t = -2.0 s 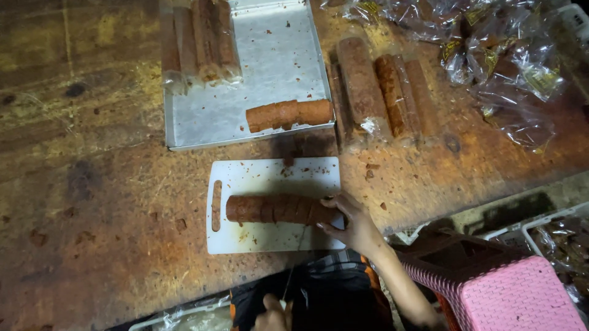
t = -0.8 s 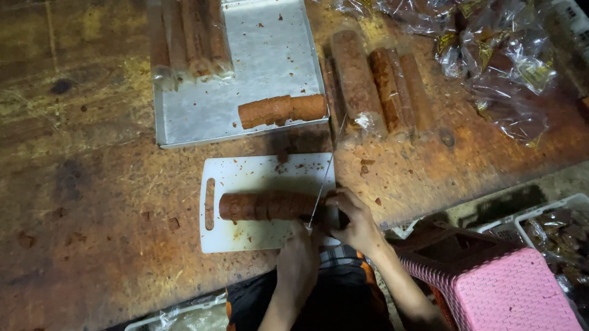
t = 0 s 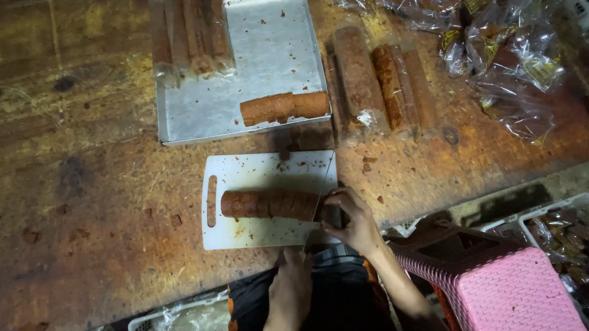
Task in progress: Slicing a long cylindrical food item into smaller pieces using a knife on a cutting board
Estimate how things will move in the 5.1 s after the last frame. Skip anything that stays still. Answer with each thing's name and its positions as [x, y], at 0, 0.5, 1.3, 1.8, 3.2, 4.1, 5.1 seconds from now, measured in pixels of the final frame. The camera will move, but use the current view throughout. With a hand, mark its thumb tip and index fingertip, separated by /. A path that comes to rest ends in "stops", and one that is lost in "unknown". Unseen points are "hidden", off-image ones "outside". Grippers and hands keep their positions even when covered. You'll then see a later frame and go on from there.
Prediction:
white-handled kitchen knife: [311, 227] [302, 254] [293, 279] [298, 247] [180, 223] stops
sliced brown cake roll: [276, 204] [277, 205] [278, 205] [278, 204] [275, 204] [261, 144] [276, 83]
left hand: [309, 256]/[298, 265] [299, 276]/[290, 292] [291, 306]/[277, 311] [298, 270]/[290, 271] [201, 245]/[166, 257] [245, 164]/[235, 131] [245, 88]/[244, 82]
right hand: [324, 222]/[325, 203] [325, 219]/[327, 203] [327, 219]/[329, 203] [330, 220]/[333, 199] [318, 216]/[306, 184] [318, 153]/[286, 121] [266, 52]/[278, 61]

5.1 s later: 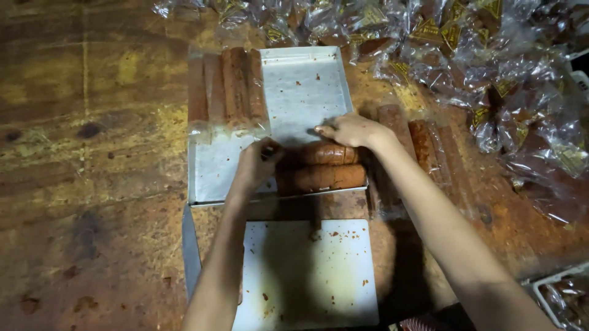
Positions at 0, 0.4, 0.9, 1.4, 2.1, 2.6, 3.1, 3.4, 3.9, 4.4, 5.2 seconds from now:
white-handled kitchen knife: [193, 276] [193, 276] [193, 276] [193, 276] [193, 276] [193, 276] [193, 276] [191, 282] [189, 290] [239, 284] [280, 251]
long brown cake roll: [257, 85] [255, 80] [275, 73] [307, 267] [332, 262] [320, 272] [321, 270] [321, 280] [322, 293] [321, 300] [323, 293]
clear plastic wrapper sheet: [258, 88] [256, 83] [277, 79] [303, 253] outside hidden hidden hidden hidden hidden hidden
left hand: [283, 155]/[282, 148] [282, 159]/[273, 140] [234, 223]/[232, 211] [282, 279]/[294, 263] outside unknown
right hand: [316, 129]/[322, 134] [245, 109]/[267, 88] [257, 105]/[281, 79] [290, 315]/[302, 266] [325, 282]/[318, 239] [312, 290]/[306, 255] [312, 293]/[303, 249] [308, 296]/[295, 264] [302, 310]/[290, 275] [304, 285]/[312, 280] [315, 301]/[300, 287]

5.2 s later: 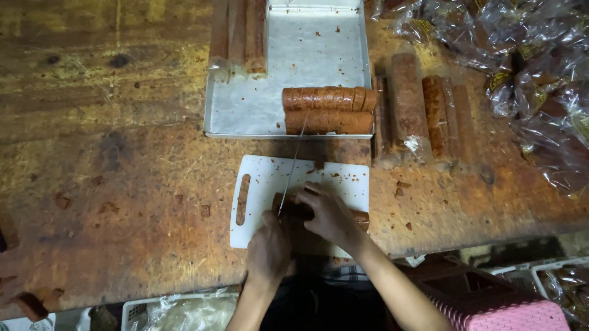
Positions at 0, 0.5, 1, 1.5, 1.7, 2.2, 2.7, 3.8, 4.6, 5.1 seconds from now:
white-handled kitchen knife: [285, 191] [283, 199] [276, 230] [268, 259] [261, 275] [277, 228] [282, 210] [296, 193] [273, 267] [281, 242]
left hand: [279, 224]/[275, 225] [280, 254]/[273, 231] [275, 259]/[267, 265] [270, 283]/[255, 297] [261, 300]/[244, 310] [268, 263]/[263, 264] [268, 233]/[266, 233] [308, 265]/[284, 224] [274, 286]/[258, 300] unknown
right hand: [311, 220]/[299, 205] [302, 223]/[298, 208] [293, 221]/[299, 209] [293, 219]/[297, 206] [293, 220]/[298, 207] [294, 221]/[296, 209] [301, 225]/[296, 205] [325, 223]/[310, 211] [303, 222]/[308, 208] [307, 223]/[309, 209]

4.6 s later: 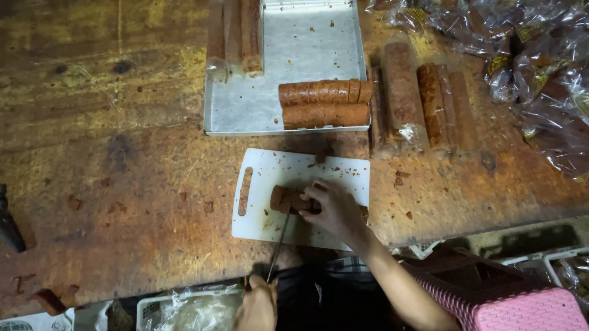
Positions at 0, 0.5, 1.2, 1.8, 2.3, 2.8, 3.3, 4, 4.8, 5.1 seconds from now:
white-handled kitchen knife: [275, 259] [282, 235] [291, 204] [306, 193] [295, 227] [279, 266] [301, 217] [314, 202] [285, 278] [289, 268]
right hand: [302, 214]/[306, 199] [306, 214]/[306, 200] [311, 216]/[307, 197] [328, 218]/[318, 204] [316, 213]/[319, 206] [313, 213]/[313, 203] [311, 217]/[313, 199] [332, 220]/[332, 204] [323, 217]/[331, 204] [324, 221]/[329, 201]

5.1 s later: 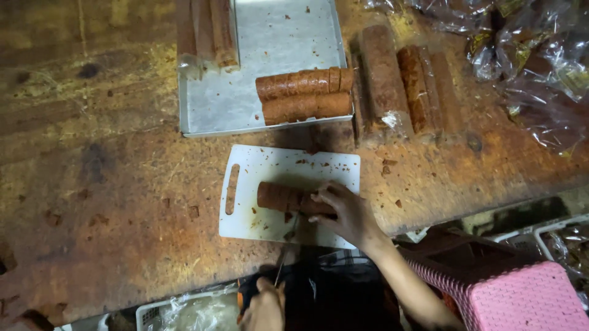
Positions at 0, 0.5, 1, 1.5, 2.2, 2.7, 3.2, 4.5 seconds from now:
white-handled kitchen knife: [281, 267] [308, 203] [316, 196] [309, 217] [289, 266] [300, 212] [320, 200] [297, 258]
left hand: [283, 280]/[268, 293] [304, 235]/[302, 231] [316, 219]/[297, 208] [308, 237]/[296, 248] [289, 285]/[273, 298] [301, 243]/[290, 247] [319, 225]/[301, 218] [298, 274]/[284, 285]
right hand: [310, 218]/[314, 197] [335, 218]/[335, 205] [342, 221]/[334, 206] [324, 218]/[331, 209] [322, 217]/[330, 209] [340, 229]/[331, 199] [335, 223]/[333, 198] [330, 217]/[334, 204]

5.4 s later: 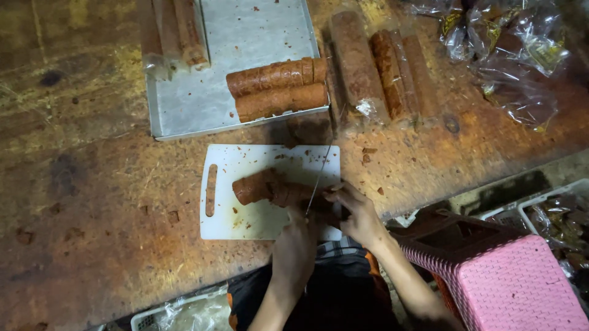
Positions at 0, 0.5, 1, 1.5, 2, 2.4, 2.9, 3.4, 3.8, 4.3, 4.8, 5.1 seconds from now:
white-handled kitchen knife: [314, 193] [304, 222] [289, 265] [309, 213] [323, 200] [315, 225] [305, 246] [260, 217] [185, 204] [186, 213] stops
long brown cake roll: [286, 192] [288, 195] [288, 194] [288, 192] [287, 193] [288, 193] [289, 193] [287, 193] [282, 193] [277, 191] [279, 191] [260, 118]
left hand: [314, 219]/[296, 214] [295, 259]/[291, 260] [289, 280]/[274, 295] [306, 236]/[294, 243] [317, 229]/[308, 231] [309, 246]/[301, 257] [294, 266]/[296, 273] [257, 254]/[245, 250] [194, 234]/[177, 215] [240, 199]/[274, 173] [242, 210]/[273, 173] [236, 137]/[246, 96]
right hand: [339, 214]/[327, 199] [323, 215]/[326, 198] [321, 211]/[324, 197] [325, 218]/[325, 198] [338, 214]/[333, 201] [330, 215]/[332, 200] [331, 211]/[332, 198] [329, 219]/[328, 190] [307, 220]/[294, 181] [298, 209]/[288, 186] [305, 208]/[289, 183] [282, 123]/[268, 98]

